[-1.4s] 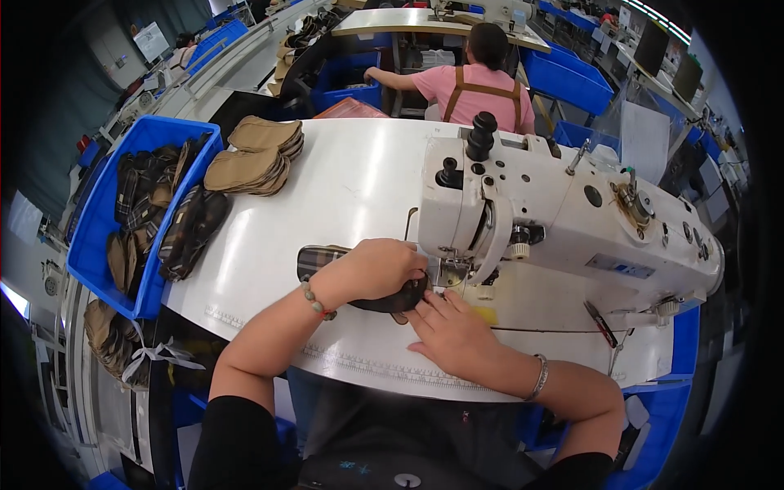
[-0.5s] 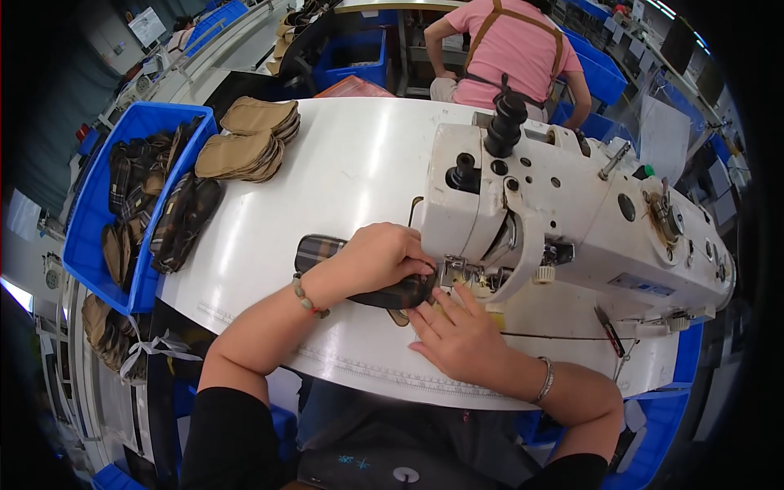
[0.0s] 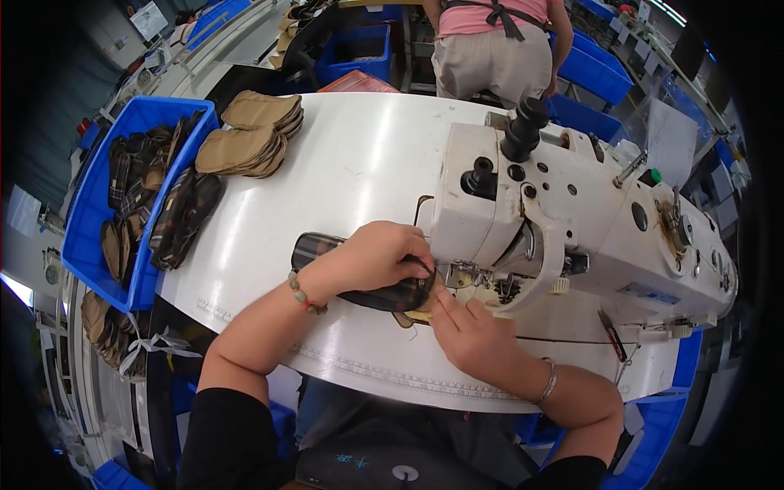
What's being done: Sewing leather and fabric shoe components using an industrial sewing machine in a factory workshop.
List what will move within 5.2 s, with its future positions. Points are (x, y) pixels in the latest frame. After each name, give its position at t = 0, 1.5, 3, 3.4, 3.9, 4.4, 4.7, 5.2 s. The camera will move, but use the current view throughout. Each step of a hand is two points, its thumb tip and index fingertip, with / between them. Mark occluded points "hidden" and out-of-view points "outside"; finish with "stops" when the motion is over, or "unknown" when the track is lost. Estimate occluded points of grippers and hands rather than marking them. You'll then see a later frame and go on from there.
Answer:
dark plaid shoe piece with tan lining: (363, 273) (369, 277) (369, 279) (369, 279) (370, 277) (378, 260) stops
left hand: (423, 272)/(425, 264) (434, 265)/(429, 260) (430, 273)/(432, 266) (431, 273)/(430, 267) (435, 270)/(428, 260) (433, 245)/(445, 233) stops
right hand: (443, 322)/(445, 306) (451, 320)/(442, 305) (456, 325)/(446, 304) (456, 325)/(446, 302) (459, 328)/(446, 299) (462, 305)/(456, 281) (457, 294)/(458, 288) (457, 295)/(457, 288)

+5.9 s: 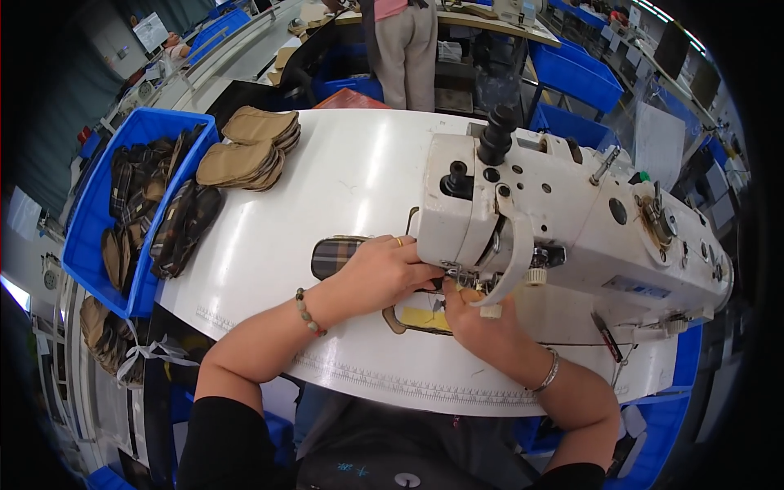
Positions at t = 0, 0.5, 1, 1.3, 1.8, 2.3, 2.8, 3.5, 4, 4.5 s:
dark plaid shoe piece with tan lining: (376, 266) (377, 267) (374, 267) (382, 263) (337, 253) (332, 246) hidden hidden hidden (330, 248)
left hand: (428, 289)/(438, 275) (434, 280)/(437, 269) (429, 286)/(432, 273) (429, 285)/(431, 269) (392, 273)/(386, 260) (395, 268)/(391, 255) (391, 259)/(388, 243) (384, 258)/(383, 249) (390, 259)/(382, 247) (388, 267)/(388, 248)
right hand: (450, 298)/(451, 297) (453, 295)/(454, 289) (454, 318)/(447, 298) (458, 322)/(451, 297) (424, 309)/(428, 307) (414, 300)/(422, 300) (408, 297)/(417, 294) (388, 286)/(406, 285) (405, 299)/(415, 298) (420, 306)/(428, 304)

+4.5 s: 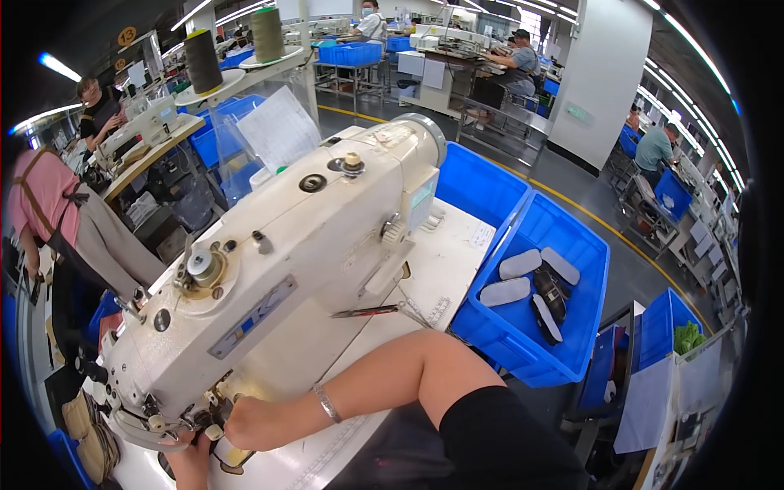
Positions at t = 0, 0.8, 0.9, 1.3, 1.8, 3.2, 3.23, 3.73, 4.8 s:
dark plaid shoe piece with tan lining: (169, 462) (192, 449) (191, 449) (170, 464) (170, 462) (173, 456) (173, 456) (178, 455) (188, 443)
left hand: (210, 435)/(195, 426) (225, 430)/(207, 418) (225, 429)/(207, 418) (208, 438)/(196, 428) (210, 436)/(197, 425) (220, 434)/(203, 419) (222, 435)/(202, 415) (224, 428)/(207, 408) (225, 428)/(208, 408)
right hand: (247, 438)/(248, 432) (268, 425)/(245, 421) (266, 426)/(242, 421) (250, 441)/(247, 434) (251, 440)/(252, 434) (259, 438)/(260, 435) (259, 438)/(261, 435) (266, 440)/(270, 434) (267, 424)/(239, 417)

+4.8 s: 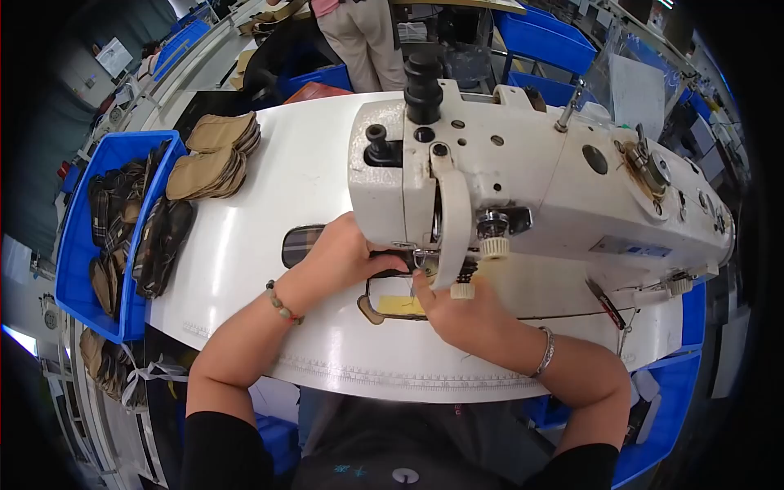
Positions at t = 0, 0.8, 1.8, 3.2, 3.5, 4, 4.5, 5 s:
dark plaid shoe piece with tan lining: (343, 250) (340, 267) (349, 309) (339, 301) (338, 301) (362, 312) (360, 310) (368, 325)
left hand: (403, 273)/(408, 242) (406, 264)/(409, 238) (400, 263)/(400, 250) (376, 255)/(371, 224) (375, 259)/(373, 227) (397, 258)/(397, 224) (390, 255)/(389, 228) (382, 269)/(391, 257)
right hand: (440, 305)/(423, 275) (442, 295)/(425, 275) (436, 309)/(417, 283) (403, 295)/(410, 292) (404, 294)/(408, 285) (420, 297)/(425, 297) (397, 348)/(413, 336) (408, 327)/(406, 311)

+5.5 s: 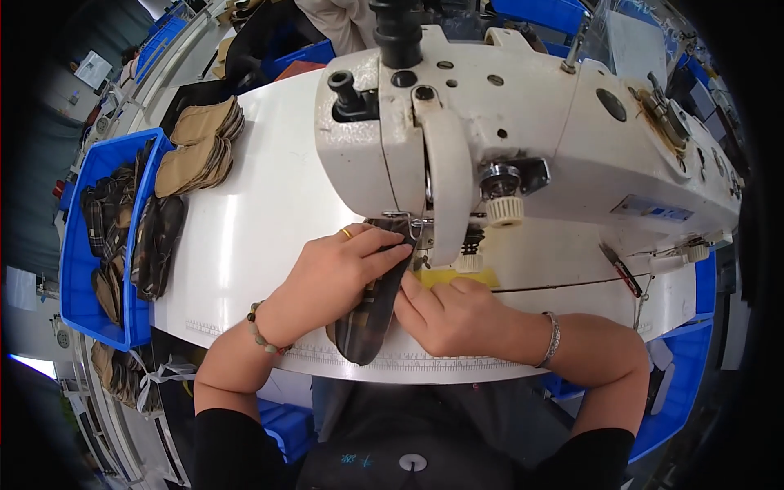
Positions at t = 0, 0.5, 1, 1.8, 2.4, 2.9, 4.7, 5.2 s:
dark plaid shoe piece with tan lining: (374, 294) (388, 307) (393, 305) (392, 291) (394, 279) (398, 257) hidden hidden
left hand: (375, 275)/(398, 253) (391, 302)/(408, 262) (392, 294)/(410, 262) (385, 316)/(415, 287) (394, 300)/(419, 274) (387, 275)/(406, 253) unknown
right hand: (418, 307)/(416, 294) (432, 329)/(436, 317) (414, 331)/(436, 315) (430, 353)/(442, 342) (430, 341)/(442, 333) (429, 307)/(437, 302) (364, 238)/(381, 223) (384, 232)/(394, 228)

